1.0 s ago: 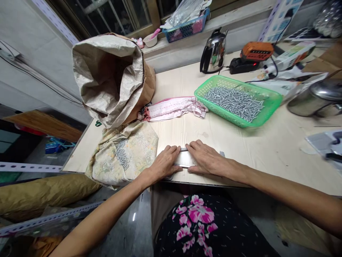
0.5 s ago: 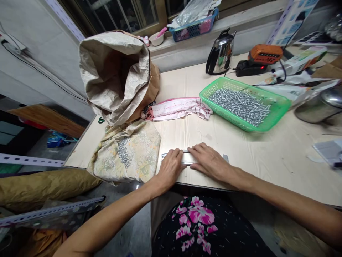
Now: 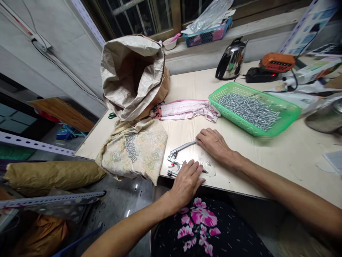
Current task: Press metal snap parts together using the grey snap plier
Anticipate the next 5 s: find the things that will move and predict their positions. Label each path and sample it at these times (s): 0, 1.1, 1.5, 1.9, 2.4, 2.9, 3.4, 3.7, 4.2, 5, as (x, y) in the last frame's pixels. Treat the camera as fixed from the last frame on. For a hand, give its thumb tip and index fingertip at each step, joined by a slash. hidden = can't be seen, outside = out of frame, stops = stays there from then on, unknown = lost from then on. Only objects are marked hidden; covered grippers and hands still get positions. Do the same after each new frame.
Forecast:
small metal snap part: hidden hidden hidden hidden (167, 159) (172, 167) (172, 169) (171, 169) hidden hidden
left hand: (203, 180)/(203, 169) (143, 121)/(145, 122) (135, 137)/(135, 139) (136, 135)/(136, 136) (165, 157)/(165, 158) (174, 166)/(170, 170) (175, 167)/(167, 173) (175, 168)/(167, 174) (179, 166)/(177, 155) (187, 165)/(190, 161)
right hand: (197, 141)/(198, 142) (193, 166)/(193, 169) (193, 168)/(192, 169) (193, 167)/(193, 169) (193, 165)/(194, 168) (193, 165)/(194, 168) (192, 167)/(193, 165) (193, 174)/(189, 145) (193, 167)/(190, 154) (194, 164)/(195, 156)

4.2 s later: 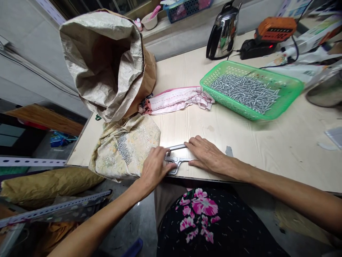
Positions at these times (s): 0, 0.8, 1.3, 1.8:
left hand: (175, 164)/(172, 152) (183, 161)/(186, 156) (163, 155)/(166, 152) (125, 150)/(127, 153)
right hand: (189, 162)/(185, 149) (190, 159)/(191, 151) (191, 137)/(191, 139) (191, 138)/(190, 139)

